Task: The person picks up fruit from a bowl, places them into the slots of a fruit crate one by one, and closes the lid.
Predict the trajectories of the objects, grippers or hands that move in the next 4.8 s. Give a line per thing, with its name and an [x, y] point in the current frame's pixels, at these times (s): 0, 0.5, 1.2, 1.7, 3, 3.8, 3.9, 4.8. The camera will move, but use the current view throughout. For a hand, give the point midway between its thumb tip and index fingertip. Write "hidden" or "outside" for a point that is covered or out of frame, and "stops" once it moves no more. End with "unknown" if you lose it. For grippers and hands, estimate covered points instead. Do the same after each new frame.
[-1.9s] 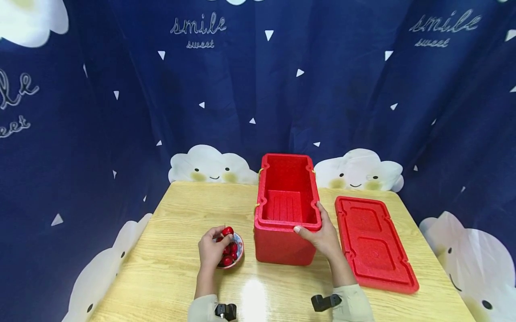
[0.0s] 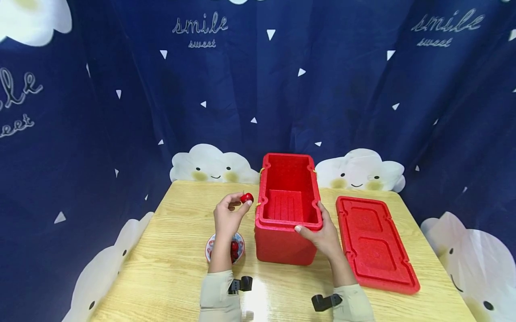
red cherry: [248, 199] [252, 190] [261, 184] [266, 180] [281, 180] [284, 188] [285, 189] hidden
left hand: [250, 198] [254, 190] [265, 184] [270, 180] [284, 180] [287, 187] stops

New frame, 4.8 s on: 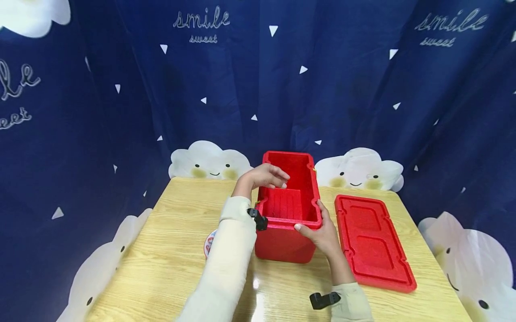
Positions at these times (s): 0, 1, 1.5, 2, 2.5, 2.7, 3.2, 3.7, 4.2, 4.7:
left hand: [289, 183] [273, 199] [262, 207] [254, 217] [244, 224] [241, 227] [237, 231] [228, 238] [223, 242] [227, 243]

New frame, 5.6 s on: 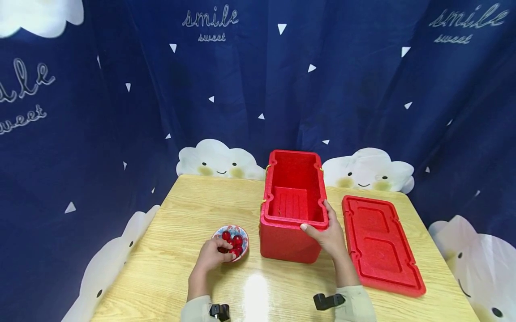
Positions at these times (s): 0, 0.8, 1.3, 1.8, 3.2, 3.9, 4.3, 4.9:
red cherry: [225, 249] [232, 240] [238, 232] [244, 222] [261, 194] [269, 179] [276, 173] [285, 174]
left hand: [235, 253] [236, 239] [241, 232] [247, 223] [262, 195] [271, 179] [278, 173] [287, 174]

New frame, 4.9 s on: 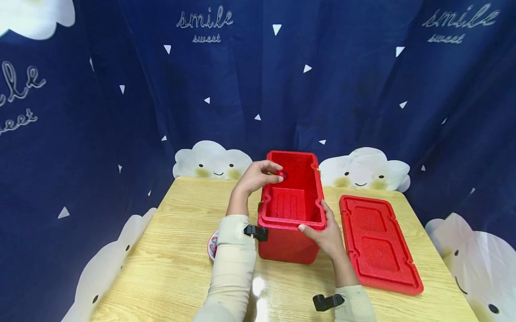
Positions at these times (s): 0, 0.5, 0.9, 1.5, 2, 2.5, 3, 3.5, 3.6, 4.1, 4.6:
red cherry: [281, 174] [285, 177] [288, 179] [289, 185] [295, 190] hidden hidden hidden hidden hidden hidden
left hand: [284, 174] [288, 177] [290, 178] [292, 184] [298, 188] [294, 191] [288, 196] [281, 198] [277, 200] [264, 209] [257, 225]

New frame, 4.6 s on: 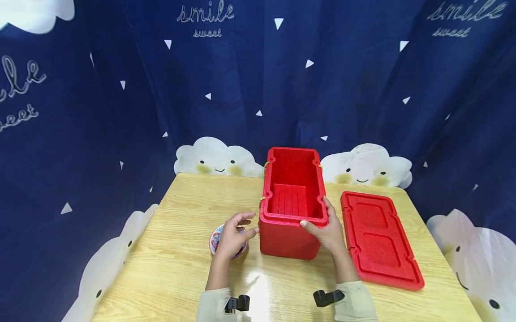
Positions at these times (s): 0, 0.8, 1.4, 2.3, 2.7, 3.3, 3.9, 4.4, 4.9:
red cherry: hidden hidden [228, 241] [228, 241] [229, 241] [229, 241] [229, 239] [231, 236] [234, 228]
left hand: [259, 222] [242, 234] [232, 238] [232, 241] [232, 242] [234, 243] [233, 240] [233, 235] [238, 228]

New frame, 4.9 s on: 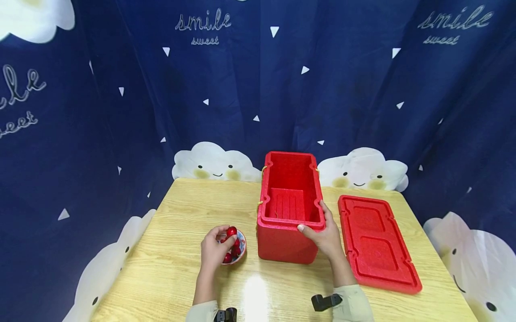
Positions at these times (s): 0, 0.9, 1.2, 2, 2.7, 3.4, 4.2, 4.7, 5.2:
red cherry: [231, 232] [239, 220] [242, 215] [251, 201] [261, 186] [270, 175] [287, 182] [289, 187] [292, 194]
left hand: [235, 232] [243, 219] [245, 214] [255, 200] [264, 184] [275, 174] [290, 183] [292, 186] [294, 194]

